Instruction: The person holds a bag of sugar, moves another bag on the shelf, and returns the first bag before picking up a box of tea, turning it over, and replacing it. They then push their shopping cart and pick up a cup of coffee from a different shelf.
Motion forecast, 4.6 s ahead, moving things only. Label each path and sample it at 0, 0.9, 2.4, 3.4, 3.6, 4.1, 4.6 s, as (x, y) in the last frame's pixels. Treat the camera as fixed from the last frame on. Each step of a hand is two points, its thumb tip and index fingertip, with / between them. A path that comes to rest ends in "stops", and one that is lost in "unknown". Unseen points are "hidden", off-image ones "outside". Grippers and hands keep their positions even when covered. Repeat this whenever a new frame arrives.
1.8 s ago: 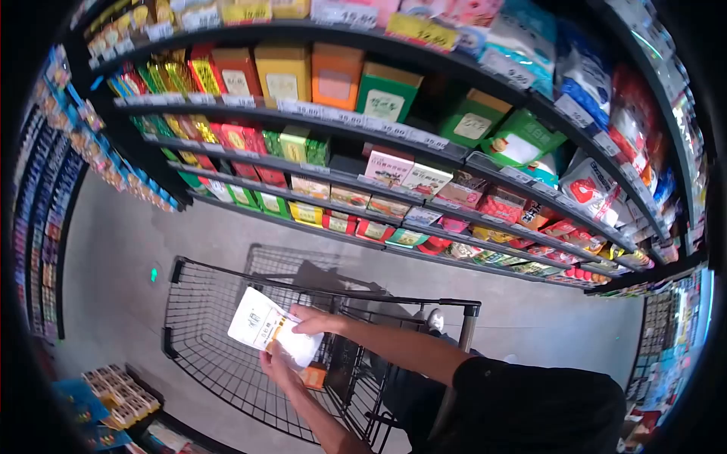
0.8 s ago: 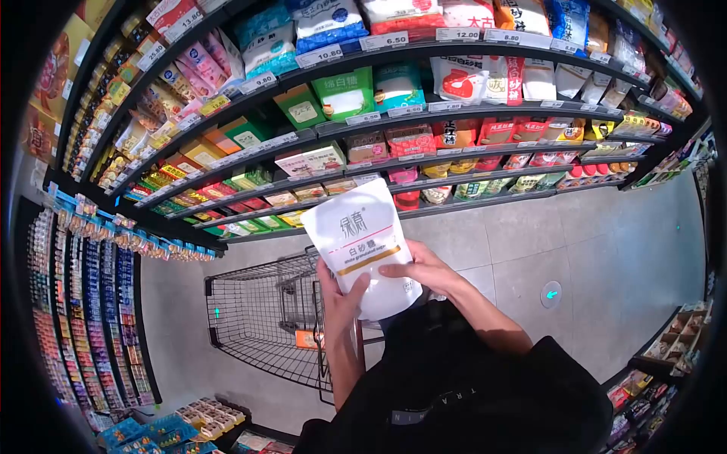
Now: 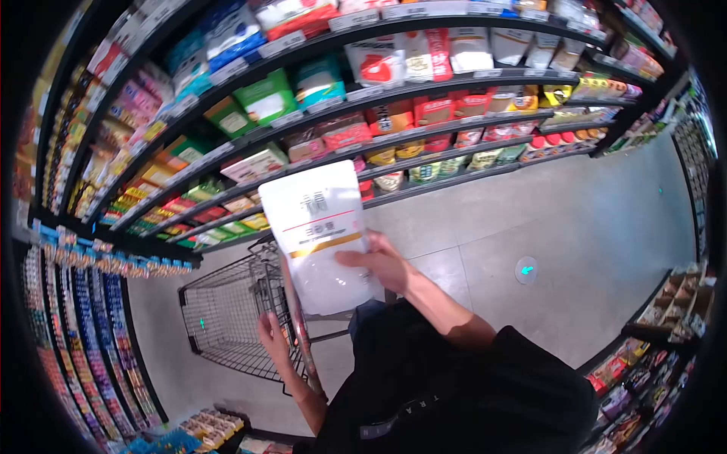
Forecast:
white granulated sugar bag: (321, 238) (441, 285) (530, 121) (519, 149) (516, 152) (513, 146) (514, 136)
black wire shopping cart: (248, 316) (280, 324) (380, 323) (379, 313) stops
left hand: (269, 316)/(263, 312) (355, 344)/(357, 354) (481, 249)/(476, 266) (537, 181)/(514, 164) (533, 183)/(509, 167) (531, 171)/(510, 160) (530, 161)/(509, 150)
right hand: (340, 257)/(331, 241) (458, 299)/(444, 283) (545, 131)/(530, 126) (540, 155)/(525, 148) (536, 158)/(522, 151) (532, 152)/(516, 147) (534, 141)/(515, 136)

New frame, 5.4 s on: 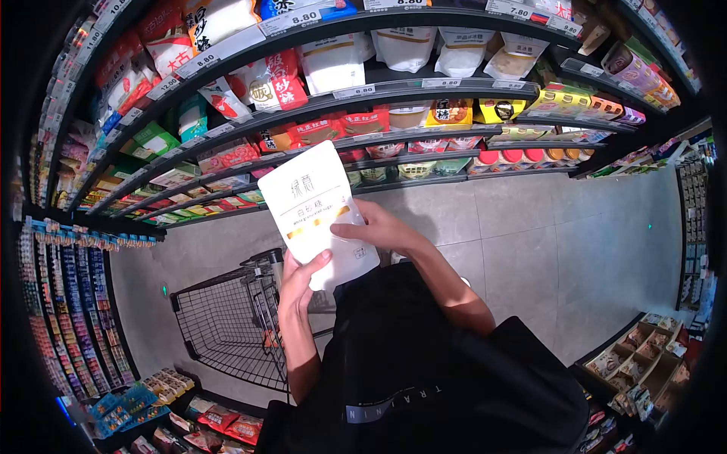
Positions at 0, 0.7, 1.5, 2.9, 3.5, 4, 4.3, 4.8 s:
white granulated sugar bag: (317, 215) (319, 229) (319, 250) (340, 239) (339, 233) (346, 232) (343, 233) (357, 224)
white soft sugar bag: (403, 49) (403, 49) (398, 49) (396, 60) (390, 59) (384, 47) (380, 43) (378, 39)
right hand: (334, 230)/(327, 214) (336, 243)/(328, 226) (408, 49)/(423, 40) (415, 56)/(426, 58) (416, 49)/(425, 44) (387, 66)/(391, 60) (389, 69)/(394, 57) (391, 76)/(394, 56)

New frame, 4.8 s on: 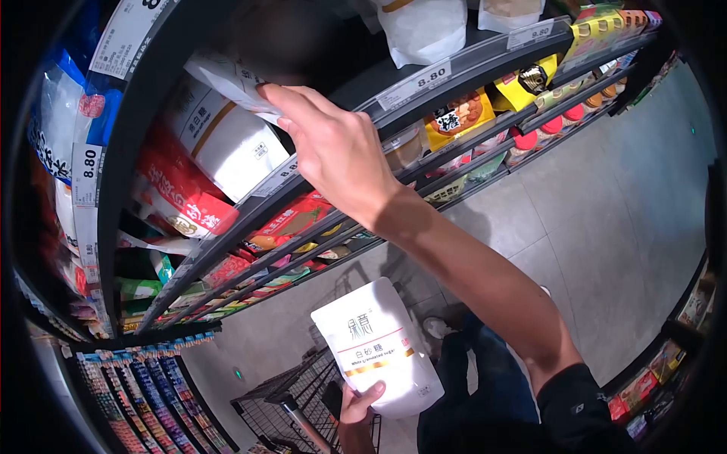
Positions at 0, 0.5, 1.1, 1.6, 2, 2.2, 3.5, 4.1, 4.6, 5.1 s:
white granulated sugar bag: (376, 350) (371, 341) (366, 331) (358, 330) (342, 333) (326, 328) (341, 340) (345, 344) (319, 363) (280, 368)
white soft sugar bag: (233, 83) (245, 99) (244, 91) (239, 94) (248, 89) (249, 89) (212, 103) stops
white soft sugar bag: (227, 138) (227, 138) (227, 138) (227, 138) (227, 138) (227, 138) (227, 138) (227, 138) (227, 138) (232, 153)
left hand: (381, 386)/(376, 361) (380, 377)/(374, 354) (370, 367)/(368, 344) (363, 368)/(360, 343) (356, 373)/(351, 348) (348, 371)/(340, 343) (360, 383)/(352, 354) (364, 384)/(359, 360) (339, 402)/(333, 378) (299, 407)/(290, 379)
right hand: (301, 132)/(277, 95) (286, 121)/(272, 90) (290, 115)/(282, 84) (287, 115)/(283, 86) (317, 67)/(319, 75) (321, 55)/(317, 49) (409, 310)/(388, 311) (399, 322)/(389, 322) (242, 177)/(253, 140) (231, 153)/(251, 139)

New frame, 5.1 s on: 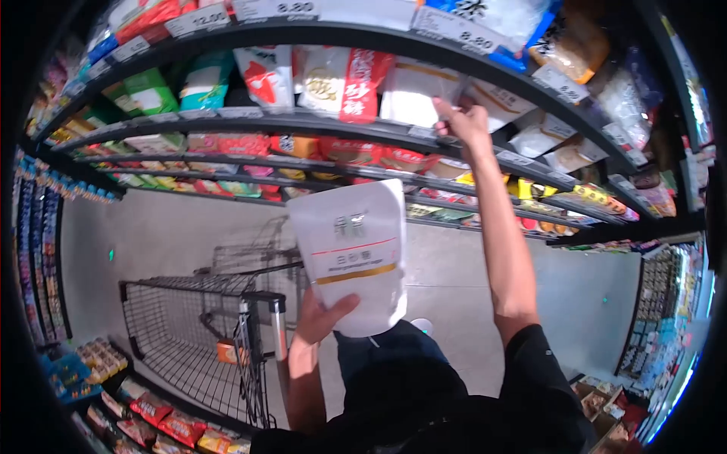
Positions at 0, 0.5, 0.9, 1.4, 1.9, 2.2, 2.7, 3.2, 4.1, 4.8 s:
white granulated sugar bag: (353, 258) (337, 255) (333, 248) (339, 251) (374, 243) (381, 237) (430, 142) (455, 134) (425, 215) (505, 169)
white soft sugar bag: (499, 103) (499, 103) (499, 103) (499, 103) (499, 103) (499, 103) (499, 103) (499, 103) (485, 109) (520, 107)
white soft sugar bag: (419, 93) (427, 93) (454, 95) (449, 93) (448, 99) (424, 96) hidden hidden (490, 106) (490, 106)
left hand: (358, 299)/(352, 271) (343, 294)/(341, 272) (340, 287)/(339, 264) (345, 290)/(344, 269) (374, 284)/(370, 264) (378, 280)/(372, 255) (416, 172)/(409, 157) (436, 152)/(427, 130) (408, 254)/(402, 229) (478, 203)/(470, 164)
right hand: (437, 101)/(441, 103) (449, 101)/(455, 97) (479, 110)/(478, 110) (476, 106)/(473, 106) (472, 110)/(469, 110) (451, 102)/(445, 101) (468, 162)/(458, 160) (508, 153)/(514, 146) (496, 118)/(503, 99) (505, 202)/(511, 178)

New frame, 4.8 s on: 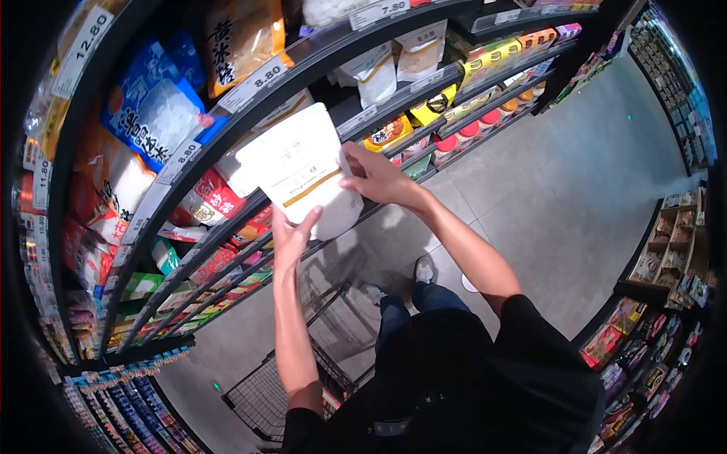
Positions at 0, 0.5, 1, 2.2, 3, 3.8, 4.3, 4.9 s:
white granulated sugar bag: (304, 173) (296, 144) (290, 136) (286, 124) stops
black wire shopping cart: (284, 392) (284, 392) (284, 392) (284, 392) (284, 392) (284, 392) (289, 402) (286, 412)
left hand: (319, 208)/(295, 184) (292, 165)/(277, 149) (278, 139)/(271, 134) (262, 145)/(255, 135) (282, 141)/(258, 139) (254, 245)/(247, 248) (335, 389)/(326, 391) (341, 400)/(337, 395)
right hand: (340, 186)/(335, 159) (323, 140)/(316, 125) (306, 115)/(306, 101) (310, 123)/(310, 111) (329, 123)/(325, 121) (366, 165)/(359, 157) (312, 329)/(304, 324) (315, 423)/(315, 415)

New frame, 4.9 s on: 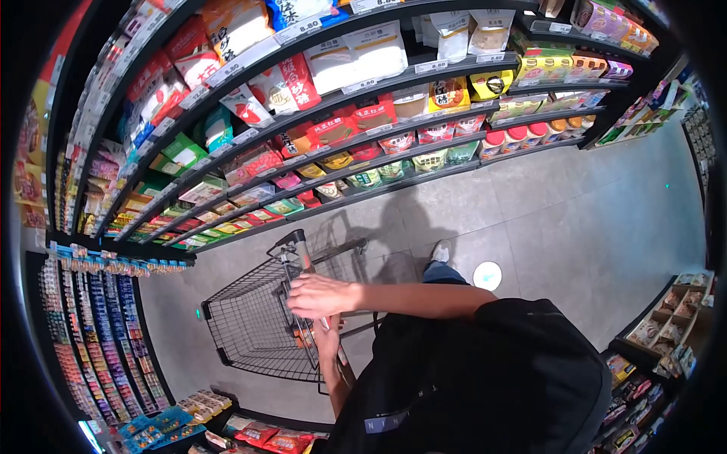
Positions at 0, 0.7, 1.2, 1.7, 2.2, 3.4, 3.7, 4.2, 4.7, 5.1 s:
black wire shopping cart: (266, 320) (277, 342) (283, 345) (282, 347) (279, 349) (273, 331) (284, 339) stops
orange tea box: (302, 337) (302, 337) (302, 337) (302, 337) (302, 337) (273, 329) (230, 316) (390, 325) (459, 286) (464, 268)
left hand: (333, 311)/(329, 308) (355, 353)/(353, 347) (368, 358)/(371, 353) (366, 359)/(365, 347) (265, 356)/(261, 353) (281, 323)/(265, 335) (229, 318)/(215, 318) (376, 317)/(365, 280) (419, 293)/(437, 279) (439, 278)/(442, 261)
right hand: (299, 315)/(303, 307) (318, 340)/(324, 337) (332, 345)/(338, 342) (328, 348)/(333, 344) (334, 345)/(332, 345) (327, 345)/(330, 341) (306, 321)/(299, 303) (401, 312)/(402, 274) (473, 271)/(450, 265) (485, 249)/(460, 243)

